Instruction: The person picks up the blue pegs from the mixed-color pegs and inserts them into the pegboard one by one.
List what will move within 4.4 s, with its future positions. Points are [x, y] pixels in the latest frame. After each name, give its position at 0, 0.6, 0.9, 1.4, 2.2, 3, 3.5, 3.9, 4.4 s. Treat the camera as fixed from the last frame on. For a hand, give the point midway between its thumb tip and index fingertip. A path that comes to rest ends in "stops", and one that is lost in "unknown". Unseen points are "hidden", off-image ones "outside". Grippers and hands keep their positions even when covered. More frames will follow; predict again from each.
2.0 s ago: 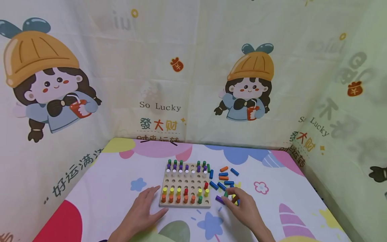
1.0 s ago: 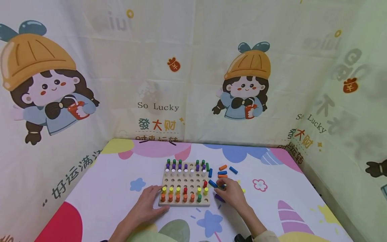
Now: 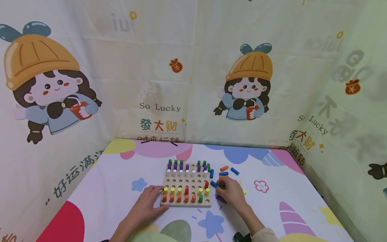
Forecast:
blue peg: [215, 184] [212, 180] [207, 178] [198, 176] [186, 177] [175, 178] [172, 180] [170, 180] hidden
right hand: [217, 189] [215, 185] [211, 183] [201, 181] [188, 180] [177, 180] [173, 181] [171, 181] [165, 179]

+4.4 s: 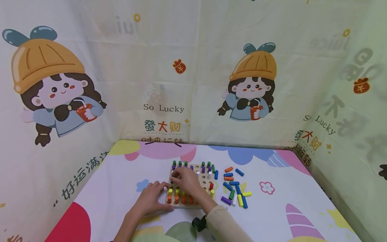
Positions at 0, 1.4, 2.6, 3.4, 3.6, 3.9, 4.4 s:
right hand: [169, 180] [178, 182] [195, 186] [212, 184] [214, 184] [216, 185] [222, 187]

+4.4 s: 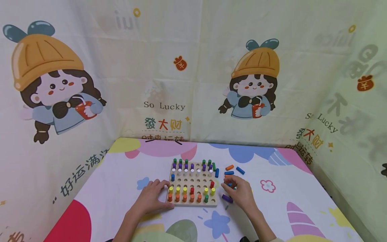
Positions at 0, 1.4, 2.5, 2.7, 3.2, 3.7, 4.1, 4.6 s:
blue peg: [229, 184] [228, 184] [228, 182] [227, 180] [220, 178] [210, 180] [203, 180] [198, 179]
right hand: [223, 185] [230, 189] [230, 187] [229, 185] [223, 183] [212, 185] [205, 185] [200, 184]

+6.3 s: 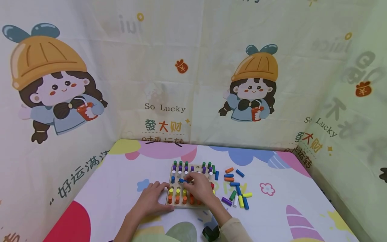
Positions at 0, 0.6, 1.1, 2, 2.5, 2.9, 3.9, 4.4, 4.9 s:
right hand: [183, 184] [179, 181] [177, 181] [178, 186] [185, 188] [196, 189] [215, 188] [224, 187] [233, 188]

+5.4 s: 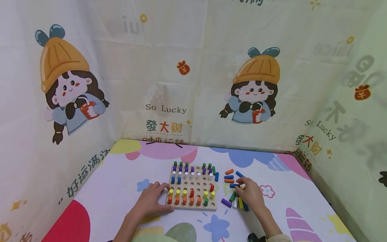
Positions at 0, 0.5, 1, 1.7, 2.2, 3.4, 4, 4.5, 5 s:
blue peg: [235, 186] [234, 185] [233, 185] [231, 182] [223, 179] [204, 179] [199, 180] [194, 181] [190, 182]
right hand: [238, 188] [236, 190] [236, 190] [233, 187] [225, 185] [206, 184] [199, 185] [195, 185] [191, 185]

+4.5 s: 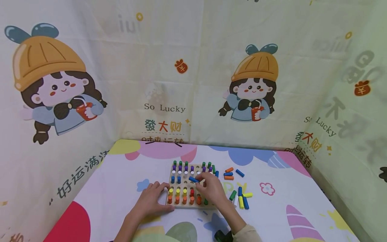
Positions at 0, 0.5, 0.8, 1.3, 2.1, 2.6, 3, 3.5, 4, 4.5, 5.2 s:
blue peg: [193, 179] [189, 181] [187, 182] [186, 182] stops
right hand: [195, 184] [191, 184] [189, 185] [185, 183] [183, 181] [188, 181] [195, 179] [207, 177] [214, 176] stops

